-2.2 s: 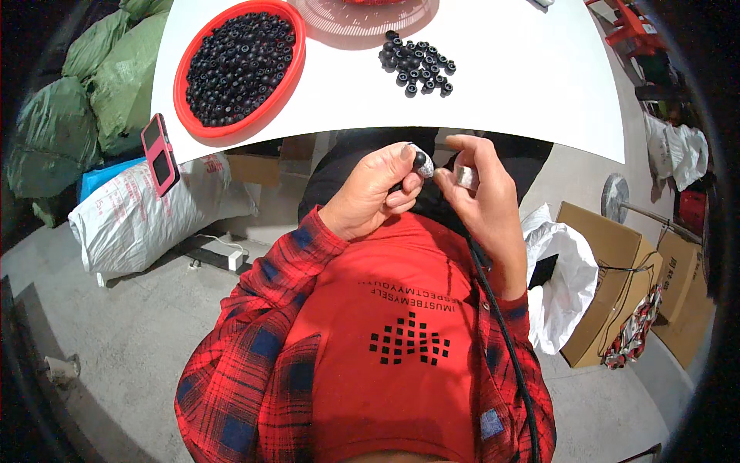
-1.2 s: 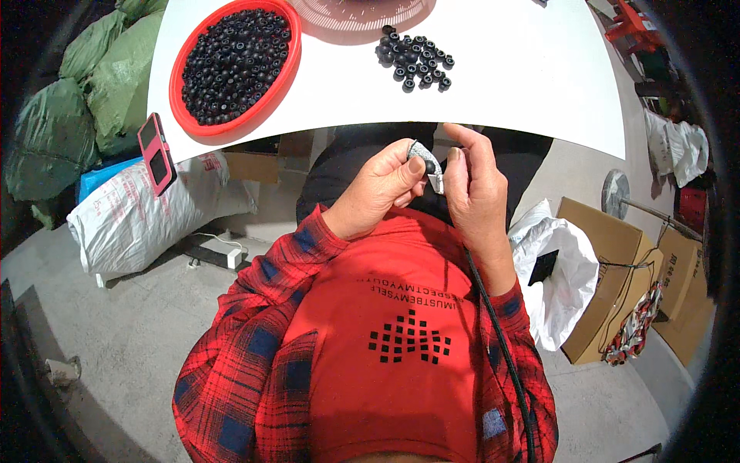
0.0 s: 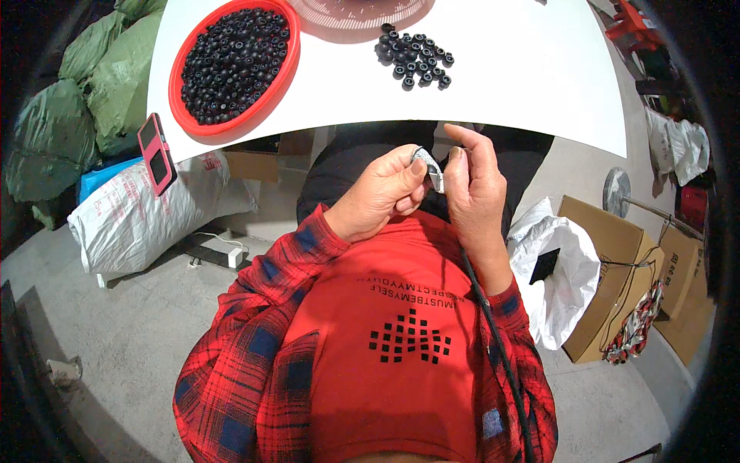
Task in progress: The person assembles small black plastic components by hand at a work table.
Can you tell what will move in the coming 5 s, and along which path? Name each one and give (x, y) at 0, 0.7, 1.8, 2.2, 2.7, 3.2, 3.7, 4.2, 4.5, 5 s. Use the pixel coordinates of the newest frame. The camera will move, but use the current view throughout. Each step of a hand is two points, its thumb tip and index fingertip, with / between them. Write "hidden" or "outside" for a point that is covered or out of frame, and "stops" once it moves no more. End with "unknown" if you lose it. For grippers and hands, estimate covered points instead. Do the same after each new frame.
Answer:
small metal trimming blade with white taped end: (442, 182) (443, 184) (444, 189) (450, 190) (449, 191) (442, 177) (440, 177) (464, 153) (455, 171) (440, 200)
right hand: (457, 150)/(455, 131) (457, 152)/(454, 135) (435, 158)/(432, 158) (439, 157)/(435, 157) (438, 159)/(433, 157) (449, 144)/(449, 134) (448, 145)/(449, 133) (477, 131)/(475, 122) (463, 140)/(456, 134) (432, 162)/(430, 160)

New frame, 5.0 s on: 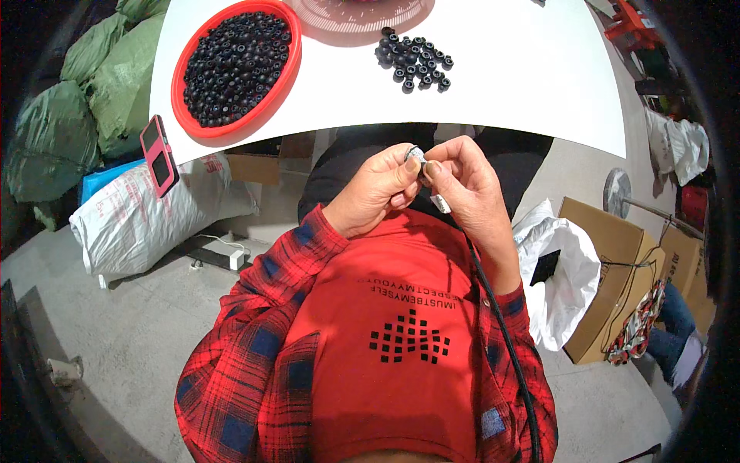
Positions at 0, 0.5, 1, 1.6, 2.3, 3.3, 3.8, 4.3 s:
small metal trimming blade with white taped end: (439, 201) (445, 194) (449, 179) (487, 122) (502, 105) (500, 108) (499, 113) (498, 115)
small black plastic component: (422, 168) (424, 164) (426, 147) hidden hidden hidden hidden hidden
handful of black plastic components: hidden hidden hidden (385, 123) (338, 84) (301, 68) (362, 82) (378, 67)
left hand: (415, 155)/(425, 168) (415, 152)/(425, 163) (419, 136)/(426, 150) (392, 94)/(408, 105) (346, 50)/(364, 48) (288, 40)/(313, 36) (354, 60)/(377, 54) (367, 57)/(391, 51)
right hand: (432, 164)/(429, 161) (435, 159)/(431, 160) (437, 141)/(432, 142) (474, 97)/(462, 98) (491, 81)/(481, 81) (490, 84)/(480, 86) (490, 88)/(479, 90) (487, 90)/(476, 91)

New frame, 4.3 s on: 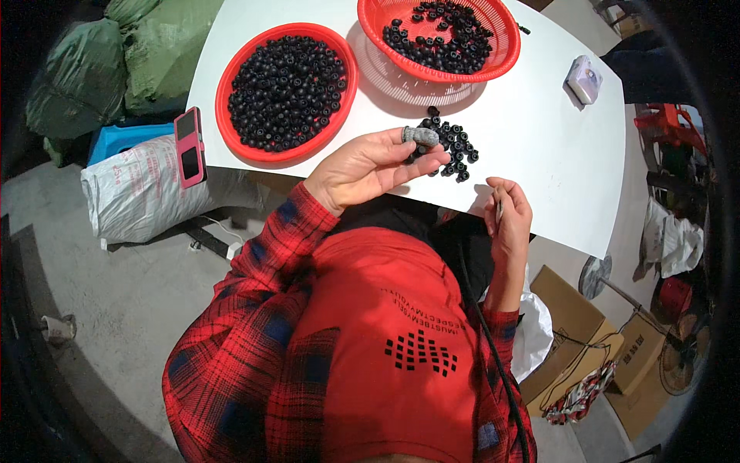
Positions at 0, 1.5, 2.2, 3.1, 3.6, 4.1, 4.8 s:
left hand: (410, 142)/(431, 139) (268, 66)/(262, 61) (426, 179)/(433, 172) (410, 186)/(412, 177) (409, 179)/(406, 170) (408, 160)/(423, 165) (421, 165)/(436, 172)

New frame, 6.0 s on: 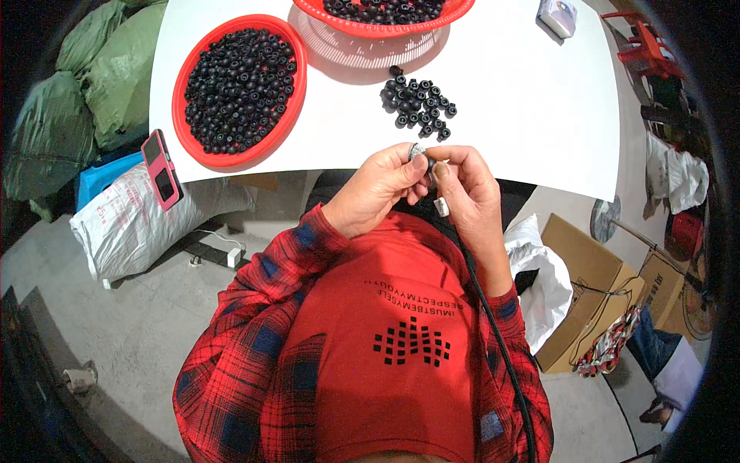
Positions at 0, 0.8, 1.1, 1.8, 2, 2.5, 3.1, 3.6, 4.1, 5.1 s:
small metal trimming blade with white taped end: (441, 204) (441, 203) (452, 201) (444, 189) (444, 189) (442, 189) (447, 178) (443, 192) (441, 189) (453, 187)
small black plastic component: (429, 163) (425, 167) (429, 167) (435, 176) (434, 176) (431, 180) (431, 193) (426, 176) stops
left hand: (418, 155)/(435, 164) (417, 154)/(433, 162) (418, 154)/(435, 163) (424, 166)/(441, 169) (422, 166)/(439, 169) (422, 164)/(440, 173) (426, 181)/(441, 179) (417, 171)/(432, 168) (421, 170)/(437, 171) (419, 170)/(431, 167)
right hand: (439, 166)/(432, 154) (438, 164)/(431, 161) (445, 166)/(433, 162) (454, 158)/(456, 148) (454, 157)/(455, 148) (454, 158)/(456, 148) (466, 151)/(468, 143) (459, 159)/(461, 147) (455, 159)/(459, 147) (465, 156)/(462, 147)

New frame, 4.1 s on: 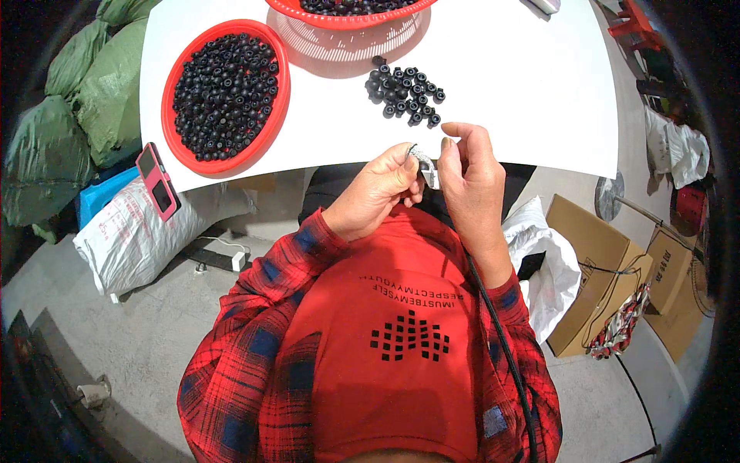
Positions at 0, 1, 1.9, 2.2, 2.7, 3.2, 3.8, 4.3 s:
small metal trimming blade with white taped end: (435, 177) (448, 174) (435, 192) (431, 191) (430, 193) (458, 162) (469, 146) (465, 147)
small black plastic component: (422, 167) (416, 165) (416, 160) (415, 161) (412, 159) (386, 141) hidden hidden
left hand: (413, 159)/(429, 159) (410, 159)/(422, 155) (405, 152)/(419, 154) (406, 151)/(421, 152) (405, 147)/(416, 150) (370, 131)/(392, 133) (396, 123)/(369, 114) (387, 132)/(368, 123)
right hand: (447, 145)/(450, 132) (457, 141)/(454, 132) (430, 155)/(426, 153) (425, 155)/(422, 149) (422, 158)/(418, 146) (451, 134)/(440, 133) (458, 118)/(448, 124) (458, 120)/(448, 124)

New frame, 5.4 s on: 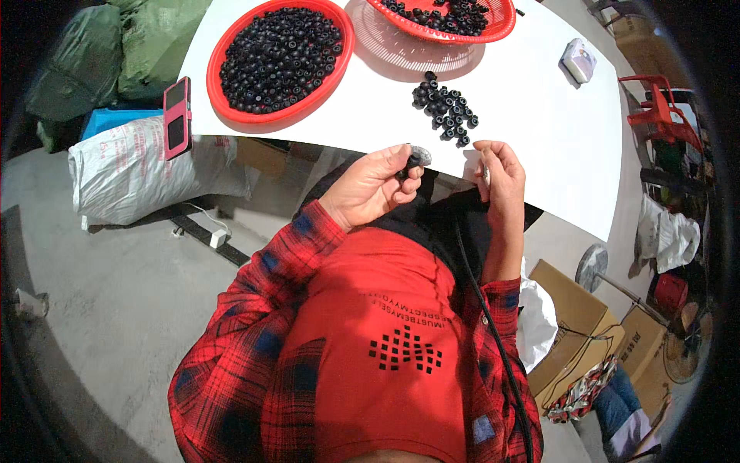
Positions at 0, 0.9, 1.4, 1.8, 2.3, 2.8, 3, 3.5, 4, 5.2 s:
small metal trimming blade with white taped end: (486, 172) (450, 208) (426, 227) (417, 228) (437, 227) (436, 232) (429, 239) (426, 242) (424, 241) (419, 249)
small black plastic component: (413, 161) (416, 186) (426, 184) (425, 186) (420, 195) (422, 202) (420, 208) (422, 212) (422, 213) hidden
left hand: (404, 149)/(425, 152) (405, 171)/(415, 186) (411, 179)/(425, 185) (412, 178)/(424, 189) (411, 185)/(426, 188) (413, 195)/(425, 196) (416, 203)/(427, 198) (419, 205)/(423, 203) (420, 209)/(422, 208) (413, 218)/(414, 219)
right hand: (487, 147)/(476, 145) (448, 177)/(438, 174) (430, 195)/(434, 184) (430, 202)/(434, 189) (449, 196)/(451, 186) (445, 197)/(446, 188) (434, 202)/(432, 193) (432, 205)/(430, 199) (433, 206)/(430, 199) (422, 214)/(423, 208)

